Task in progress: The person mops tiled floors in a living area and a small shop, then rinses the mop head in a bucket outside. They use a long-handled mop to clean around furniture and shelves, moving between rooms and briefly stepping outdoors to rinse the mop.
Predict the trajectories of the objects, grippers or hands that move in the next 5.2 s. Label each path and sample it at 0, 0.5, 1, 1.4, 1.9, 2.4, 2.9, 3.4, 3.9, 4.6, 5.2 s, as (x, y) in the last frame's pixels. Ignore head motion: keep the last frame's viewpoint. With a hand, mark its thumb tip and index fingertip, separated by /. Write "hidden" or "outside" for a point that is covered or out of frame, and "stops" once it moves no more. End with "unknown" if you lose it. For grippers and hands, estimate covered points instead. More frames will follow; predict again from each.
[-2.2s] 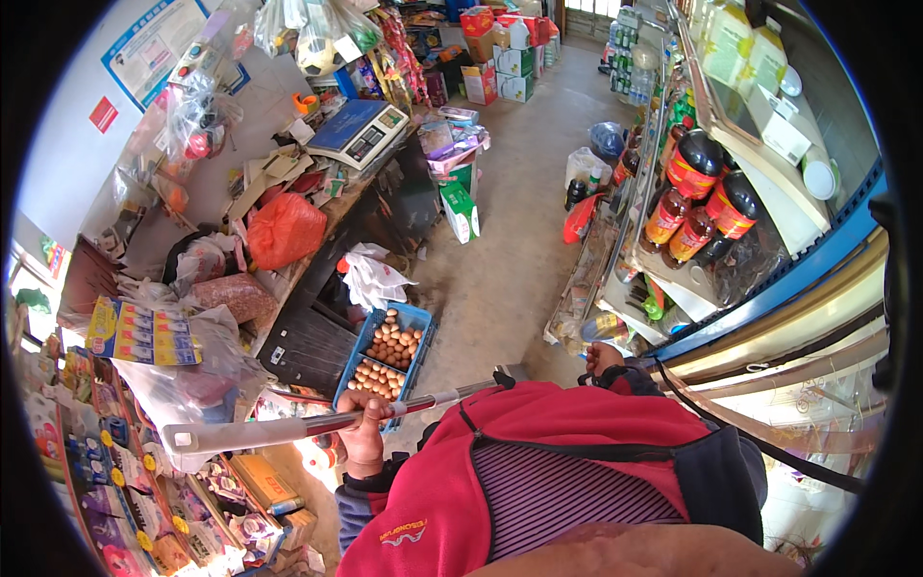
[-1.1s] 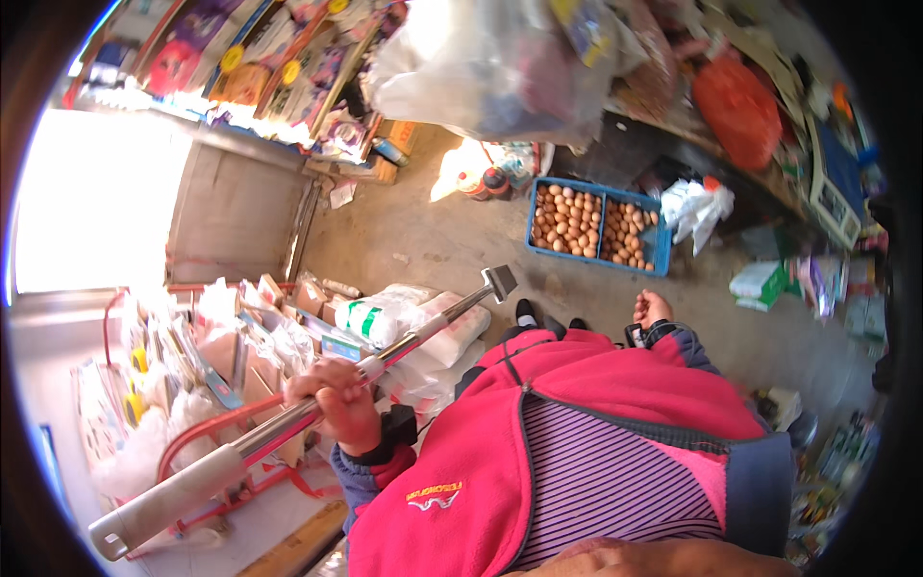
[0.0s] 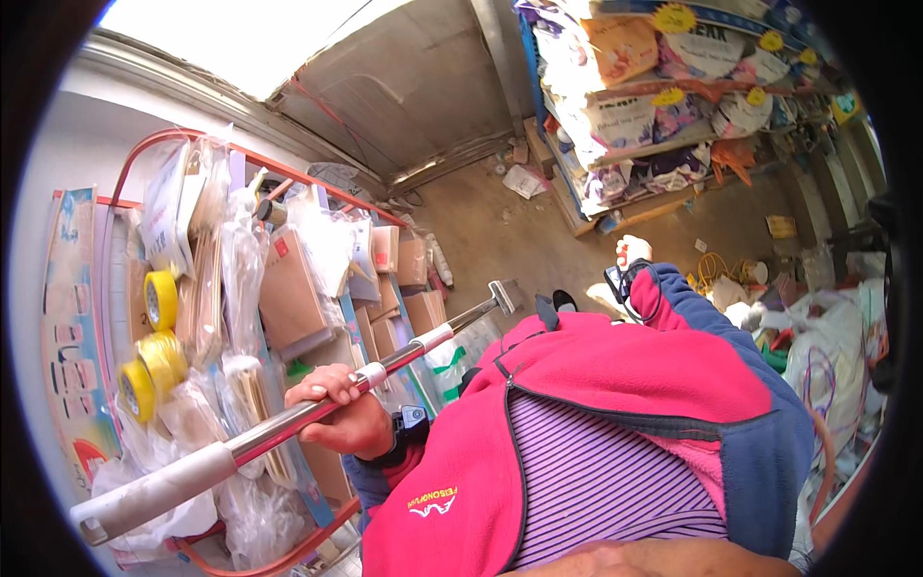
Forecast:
long-handled silver and white mop: (375, 374) (292, 163) (274, 82) (256, 70) (245, 66) (246, 59) (227, 71) (219, 70) (206, 79) (236, 108) (251, 114)
metal door with plastic-covered screen: (335, 61) (335, 61) (335, 61) (349, 41) (378, 22) outside outside hidden hidden hidden hidden
left hand: (303, 446)/(321, 393) (243, 202)/(262, 190) (237, 95)/(248, 100) (228, 76)/(236, 84) (226, 71)/(231, 78) (234, 61)/(234, 69) (211, 75)/(214, 80) (205, 72)/(207, 77) (192, 81)/(195, 86) (224, 95)/(223, 100) (231, 101)/(231, 104)
right hand: (624, 235)/(624, 240) (489, 115)/(490, 118) (381, 71)/(382, 73) (366, 89)/(366, 91) (402, 60)/(399, 62) (389, 49)/(388, 52) (386, 53)/(387, 56) (370, 55)/(376, 55) (283, 73)/(284, 75) (251, 114)/(250, 114) (278, 121)/(279, 122)

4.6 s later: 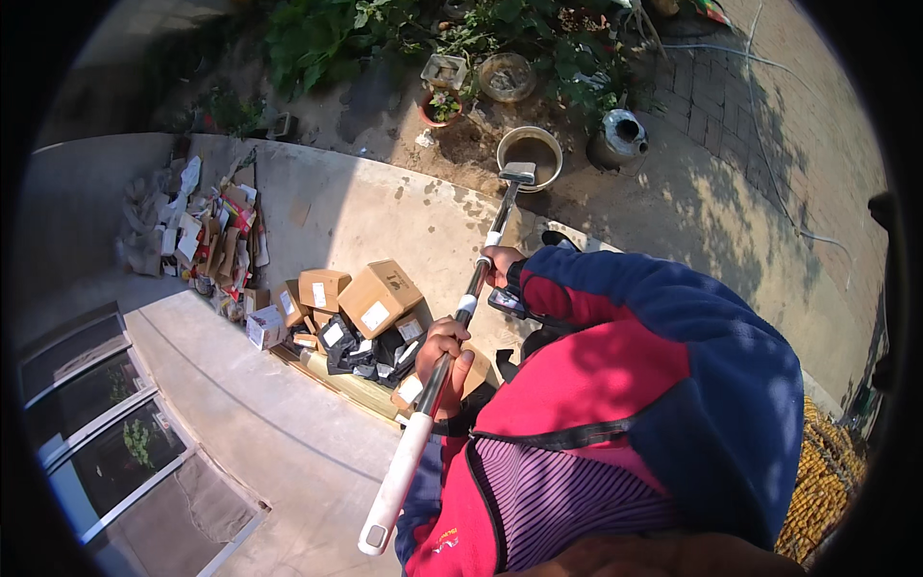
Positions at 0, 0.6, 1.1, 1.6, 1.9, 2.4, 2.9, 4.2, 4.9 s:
long-handled silver and white mop: (466, 309) (489, 313) (484, 312) (483, 311) (487, 321) (487, 318) (489, 307) (486, 297) (495, 297)
left hand: (476, 351)/(457, 354) (482, 352)/(472, 357) (478, 360)/(472, 367) (477, 365)/(466, 370) (475, 369)/(466, 373) (477, 360)/(472, 368) (478, 344)/(471, 353) (459, 306)/(461, 322) (466, 309)/(468, 323)
right hand: (478, 248)/(479, 257) (506, 222)/(511, 236) (500, 251)/(500, 258) (493, 266)/(494, 275) (506, 224)/(509, 234) (507, 217)/(508, 230) (506, 222)/(505, 234) (510, 198)/(508, 211) (514, 206)/(513, 220)

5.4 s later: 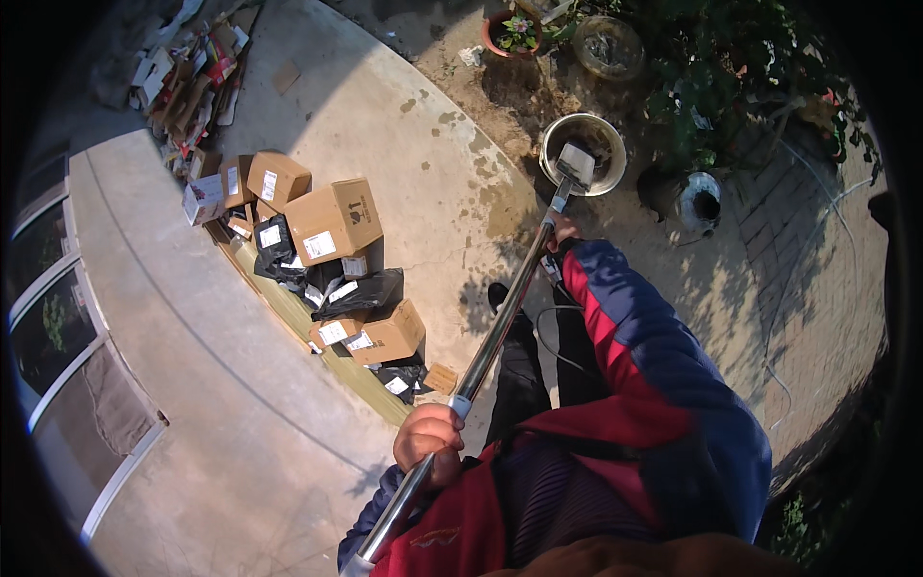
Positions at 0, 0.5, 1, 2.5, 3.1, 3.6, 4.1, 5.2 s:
long-handled silver and white mop: (483, 358) (472, 380) (462, 379) (296, 520) (309, 550) (340, 519) (307, 542) (458, 539)
left hand: (449, 447)/(446, 446) (454, 434)/(448, 438) (424, 526)/(409, 514) outside/(262, 569) outside outside outside outside
right hand: (549, 209)/(541, 227) (491, 324)/(482, 342) (548, 209)/(533, 230) (383, 381)/(368, 380) (501, 292)/(478, 289) (437, 353)/(423, 346) (488, 303)/(471, 281) (529, 393)/(501, 349)

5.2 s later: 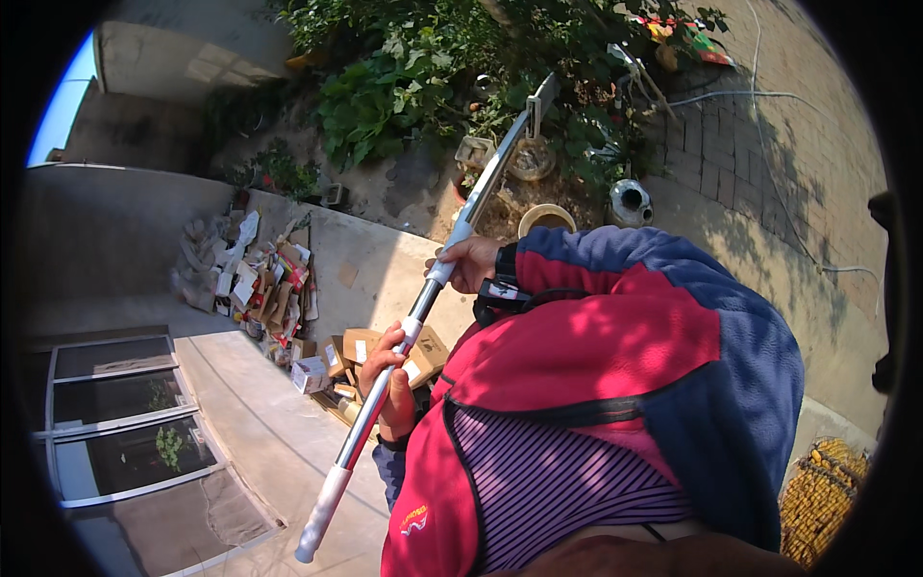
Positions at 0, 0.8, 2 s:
long-handled silver and white mop: (425, 299) (451, 279) (484, 250)
left hand: (403, 373)/(399, 356) (414, 339)/(415, 322) (452, 298)/(448, 278)
right hand: (438, 258)/(433, 258) (472, 242)/(466, 243) (504, 217)/(500, 219)

